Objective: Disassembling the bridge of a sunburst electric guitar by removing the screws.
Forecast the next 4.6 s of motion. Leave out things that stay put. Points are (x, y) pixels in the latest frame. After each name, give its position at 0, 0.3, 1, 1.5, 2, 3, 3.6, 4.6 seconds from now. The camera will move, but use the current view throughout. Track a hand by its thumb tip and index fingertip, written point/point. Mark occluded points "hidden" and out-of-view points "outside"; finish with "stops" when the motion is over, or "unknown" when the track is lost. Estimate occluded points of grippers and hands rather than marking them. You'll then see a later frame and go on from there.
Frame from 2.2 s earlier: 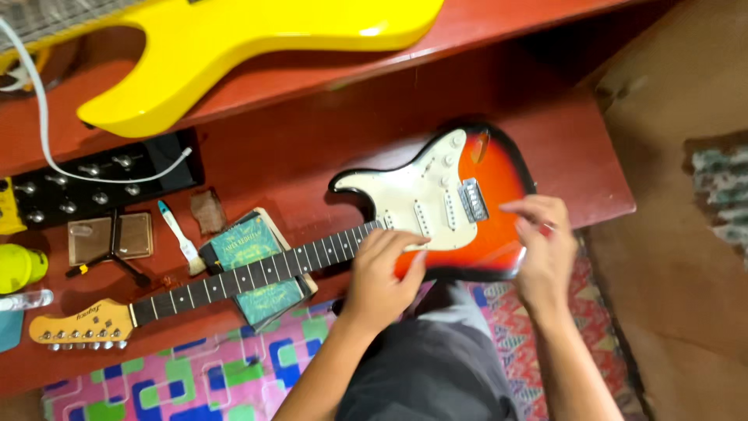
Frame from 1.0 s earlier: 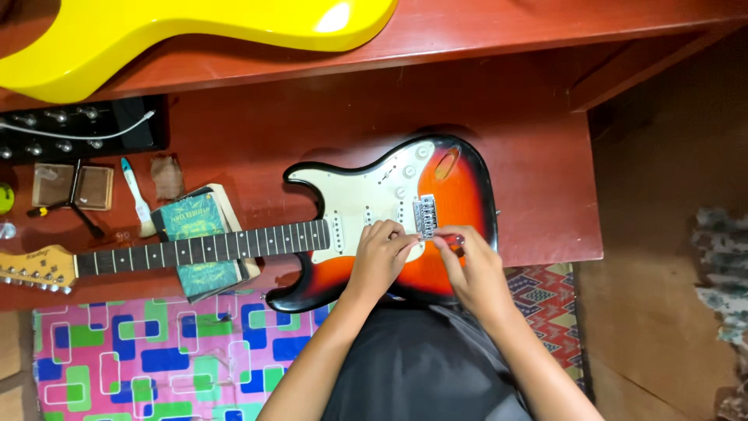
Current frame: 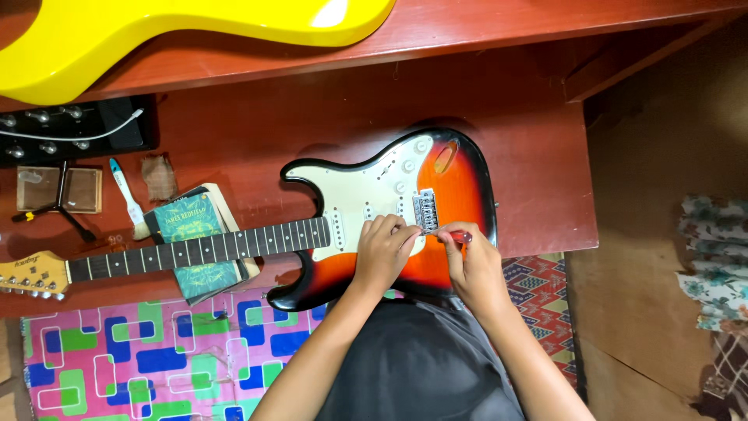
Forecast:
red-handled screwdriver: (456, 235) (455, 233) (452, 234) (457, 241) (453, 236) (456, 233) (455, 232) (446, 224)
left hand: (417, 233)/(417, 235) (416, 235)/(418, 234) (445, 236)/(455, 221) (452, 242)/(460, 233) (450, 240)/(455, 229) (452, 238)/(457, 227) (451, 237)/(457, 225) (456, 231)/(454, 213)
right hand: (444, 233)/(444, 234) (445, 233)/(445, 234) (447, 236)/(447, 237) (448, 238)/(445, 239) (451, 239)/(444, 241) (454, 236)/(447, 236) (451, 235)/(446, 236) (445, 228)/(446, 217)

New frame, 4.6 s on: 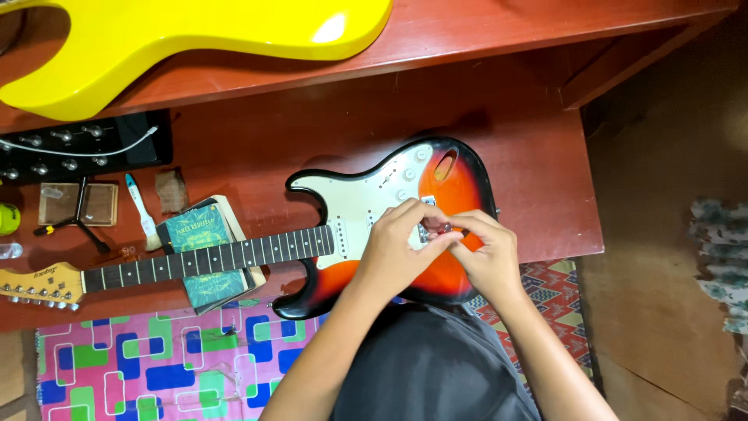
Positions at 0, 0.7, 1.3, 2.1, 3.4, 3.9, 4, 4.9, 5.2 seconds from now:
left hand: (453, 235)/(451, 216) (457, 233)/(449, 224) (459, 244)/(444, 235) (446, 231)/(433, 218) (453, 225)/(445, 208) (449, 221)/(444, 212) (454, 223)/(442, 212) (449, 224)/(447, 205) (457, 227)/(438, 215)
right hand: (444, 233)/(445, 223) (448, 241)/(443, 219) (441, 245)/(436, 229) (433, 237)/(431, 217) (441, 231)/(438, 210) (440, 233)/(437, 213) (439, 231)/(436, 217) (443, 236)/(437, 209) (430, 236)/(431, 222)

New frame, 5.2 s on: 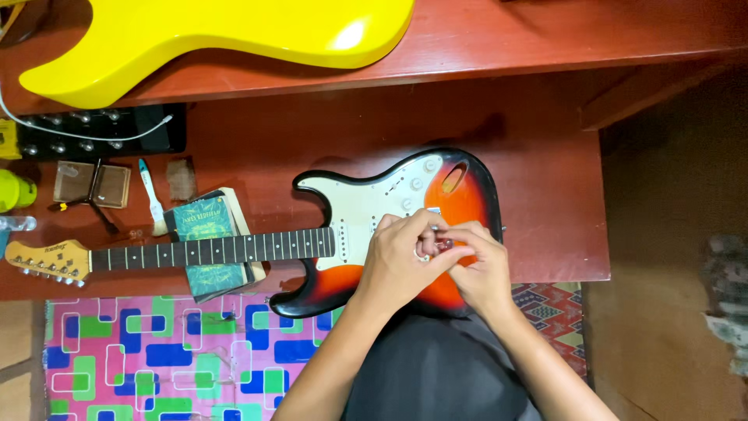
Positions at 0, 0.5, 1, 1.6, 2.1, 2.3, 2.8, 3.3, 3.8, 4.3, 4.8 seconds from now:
red-handled screwdriver: (444, 244) (444, 240) (441, 244) (442, 238) (443, 235) (444, 236) (460, 240) (463, 239) (457, 233) (446, 239) (438, 236)
left hand: (464, 249)/(445, 234) (455, 252)/(452, 233) (448, 254)/(451, 239) (450, 252)/(454, 234) (444, 244)/(443, 231) (450, 246)/(452, 228) (420, 246)/(432, 237) (425, 255)/(426, 250) stops
right hand: (436, 251)/(438, 237) (448, 255)/(445, 227) (443, 256)/(442, 232) (442, 252)/(443, 233) (439, 249)/(438, 227) (445, 246)/(446, 224) (452, 253)/(449, 227) (455, 248)/(455, 222) (449, 239)/(447, 221) (446, 247)/(435, 229) (440, 248)/(430, 220)

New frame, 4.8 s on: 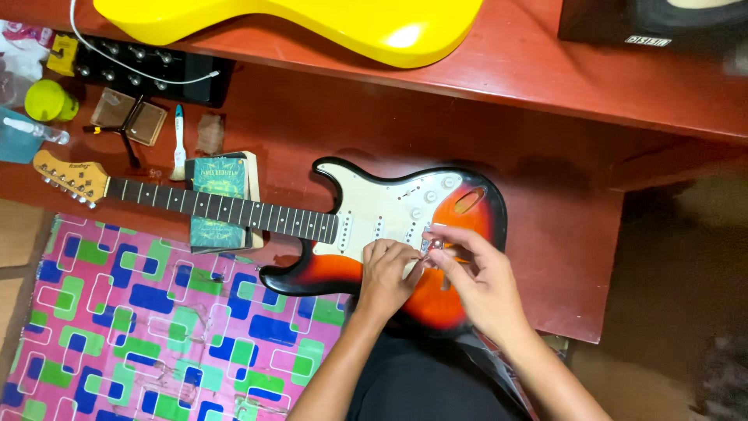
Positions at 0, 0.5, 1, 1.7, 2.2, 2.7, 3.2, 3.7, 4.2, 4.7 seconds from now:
red-handled screwdriver: (436, 244) (457, 207) (200, 275) (47, 237) outside outside outside (37, 169) outside outside
clear plastic container of screws: (11, 85) (11, 85) (11, 85) (11, 85) (11, 85) outside outside outside (6, 167) (4, 163)
blue plastic container: (18, 137) (18, 137) (18, 137) (18, 137) (18, 137) (18, 137) (18, 137) (25, 141) (7, 114) (7, 114)
small metal bridge screw: hidden (362, 266) hidden hidden outside outside hidden hidden hidden hidden
left hand: (419, 262)/(420, 259) (379, 264)/(376, 259) (156, 279)/(163, 275) outside outside outside outside outside outside outside
right hand: (435, 256)/(432, 227) (456, 204)/(447, 200) (188, 283)/(193, 292) (31, 248)/(35, 253) outside outside outside (25, 160)/(49, 162) outside outside

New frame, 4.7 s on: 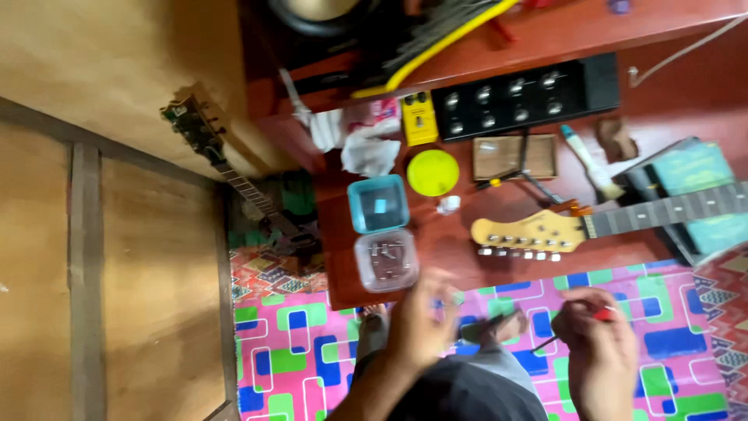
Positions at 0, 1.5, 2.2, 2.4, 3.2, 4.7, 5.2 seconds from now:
red-handled screwdriver: (596, 316) outside outside outside outside outside outside
left hand: (451, 295)/(442, 276) outside outside outside outside outside outside
right hand: (564, 308)/(557, 294) outside outside outside outside outside outside

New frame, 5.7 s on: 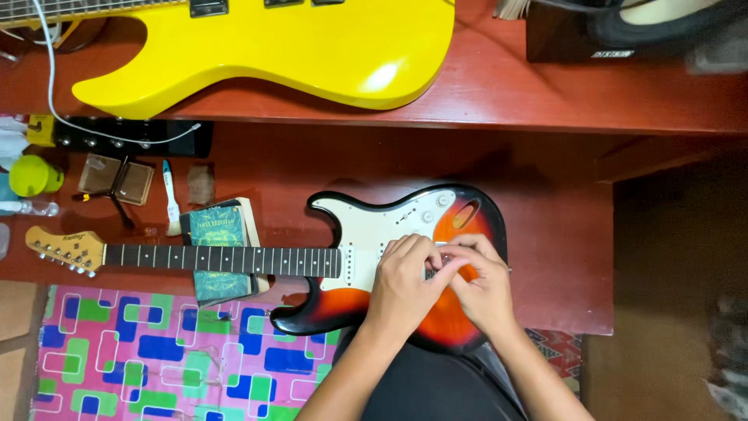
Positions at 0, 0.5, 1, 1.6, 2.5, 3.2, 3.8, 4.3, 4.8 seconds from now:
red-handled screwdriver: (446, 258) (449, 259) (447, 252) (443, 239) (452, 242) (448, 238) (460, 230) (463, 240) (463, 240)
left hand: (460, 264)/(440, 262) (466, 262)/(451, 250) (464, 262)/(454, 248) (450, 240)/(445, 231) (467, 251)/(450, 234) (463, 238)/(450, 229) (475, 240)/(471, 222) (477, 246)/(472, 234) (483, 249)/(473, 230)
right hand: (441, 268)/(437, 252) (447, 265)/(440, 254) (449, 263)/(444, 239) (439, 252)/(441, 227) (441, 257)/(449, 236) (444, 252)/(446, 231) (458, 246)/(453, 223) (458, 255)/(454, 232) (457, 255)/(456, 233)

